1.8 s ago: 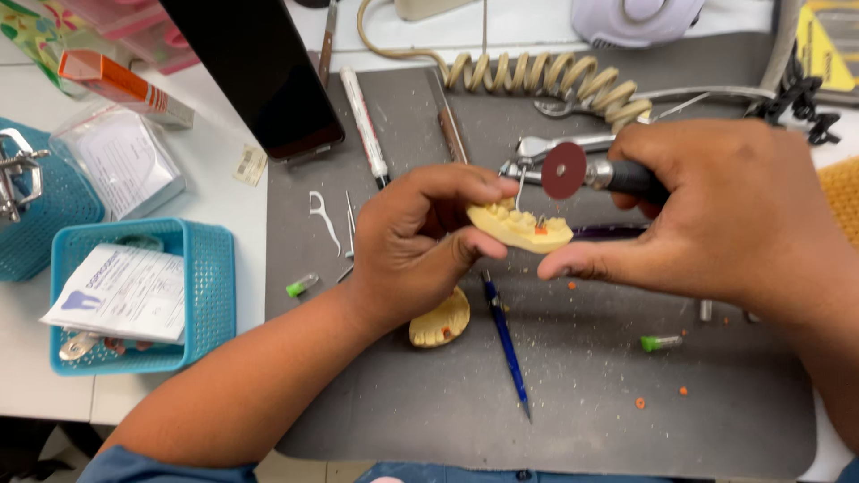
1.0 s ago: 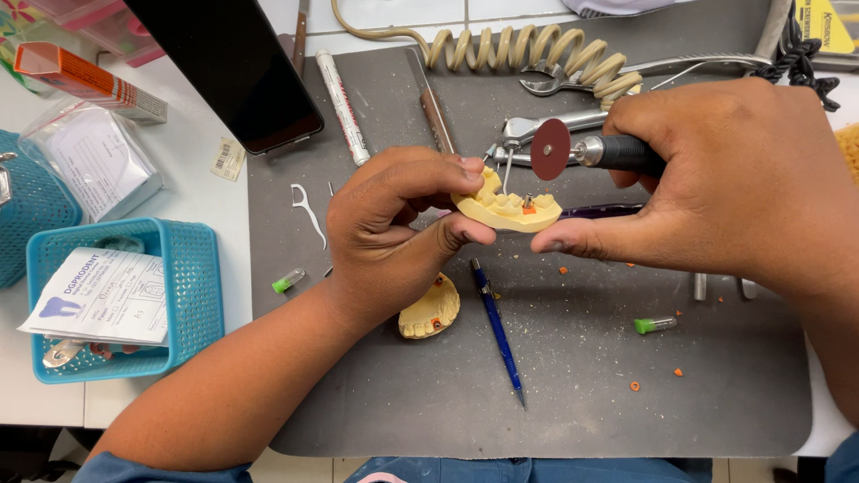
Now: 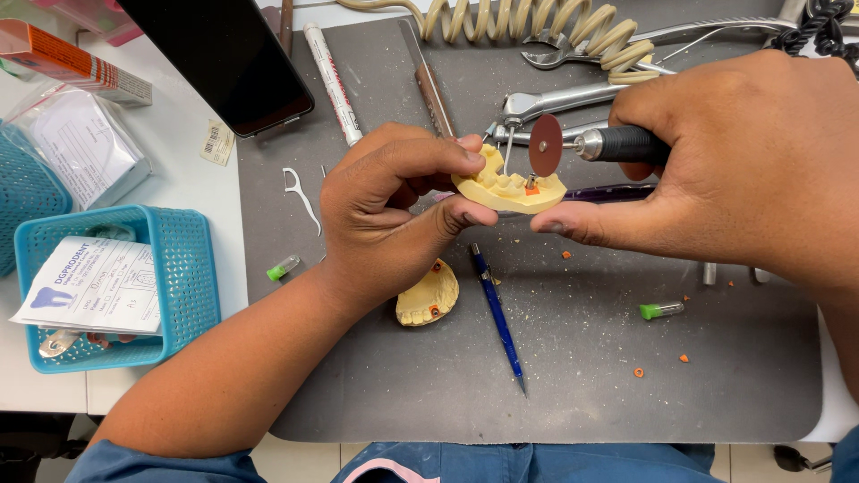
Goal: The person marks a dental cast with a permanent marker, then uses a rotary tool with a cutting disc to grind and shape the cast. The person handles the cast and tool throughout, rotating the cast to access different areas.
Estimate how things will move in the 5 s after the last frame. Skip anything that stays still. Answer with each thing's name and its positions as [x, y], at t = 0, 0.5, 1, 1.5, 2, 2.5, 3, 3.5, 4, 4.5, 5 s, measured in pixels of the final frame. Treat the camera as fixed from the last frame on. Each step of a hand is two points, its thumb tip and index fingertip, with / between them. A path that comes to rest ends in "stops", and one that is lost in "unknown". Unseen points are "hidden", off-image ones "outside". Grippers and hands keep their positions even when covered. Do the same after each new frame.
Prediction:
right hand: [561, 238]/[666, 181] [561, 237]/[665, 180] [559, 238]/[667, 183] [563, 231]/[666, 174] [558, 223]/[650, 169] [564, 222]/[655, 171] stops

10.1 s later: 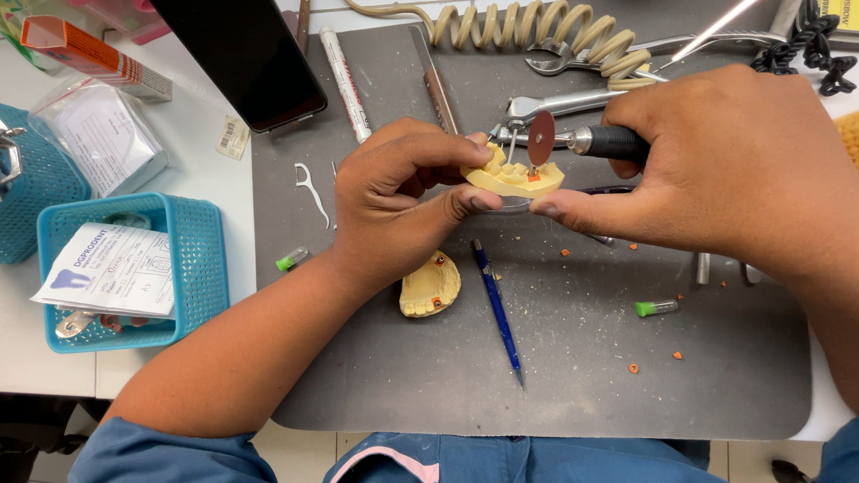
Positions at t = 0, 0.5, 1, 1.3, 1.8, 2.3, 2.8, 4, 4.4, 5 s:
yellow dental cast with metal post: [511, 178] [512, 178] [510, 178] [511, 177] [510, 176] [511, 178] [511, 176] [514, 190] [519, 212] [522, 206]
rotary tool with red cutting disc: [597, 141] [597, 140] [596, 142] [597, 140] [598, 138] [598, 140] [598, 139] [609, 135] [615, 161] [620, 163]
left hand: [491, 205]/[479, 164] [489, 205]/[479, 163] [489, 206]/[480, 161] [489, 206]/[480, 161] [489, 205]/[477, 165] [489, 205]/[480, 161] [489, 204]/[480, 162] [489, 214]/[478, 167] [493, 233]/[480, 184] [513, 263]/[492, 168]
right hand: [560, 218]/[650, 172] [560, 216]/[647, 170] [558, 214]/[647, 175] [558, 214]/[645, 172] [559, 213]/[643, 168] [556, 214]/[643, 172] [558, 215]/[648, 173] [559, 229]/[648, 168] [562, 256]/[621, 161] [554, 268]/[614, 174]

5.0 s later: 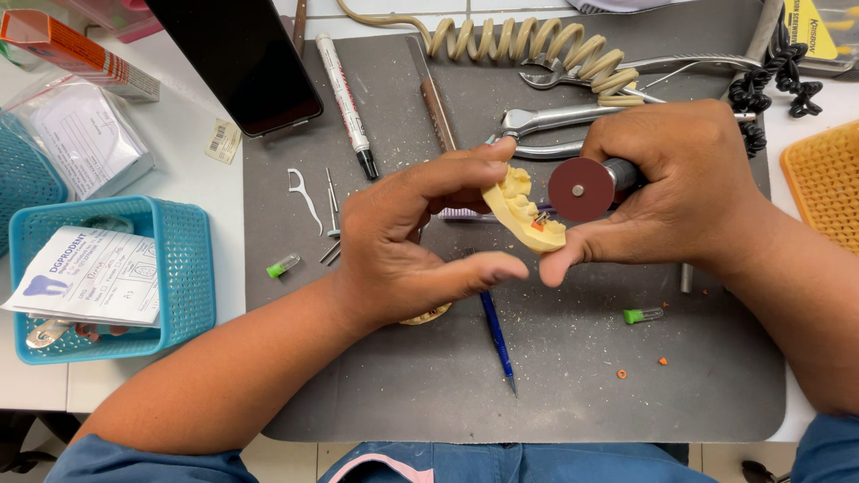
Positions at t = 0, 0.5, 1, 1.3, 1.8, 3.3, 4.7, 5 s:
yellow dental cast with metal post: [518, 216] [511, 225] [512, 231] [514, 237] [607, 187] [606, 264] [612, 265] [611, 269]
rotary tool with red cutting disc: [612, 176] [603, 195] [611, 196] [609, 202] [695, 176] [666, 241] [668, 232] [677, 230]
left hand: [510, 272]/[491, 178] [518, 285]/[502, 176] [516, 298]/[504, 176] [527, 289]/[494, 177] [608, 267]/[595, 130] [605, 336]/[583, 204] [606, 334]/[587, 208] [609, 341]/[592, 212]
right hand: [548, 277]/[606, 186] [530, 286]/[598, 191] [528, 274]/[599, 198] [539, 274]/[604, 204] [609, 260]/[649, 193] [589, 300]/[645, 239] [593, 288]/[643, 229] [596, 286]/[643, 230]

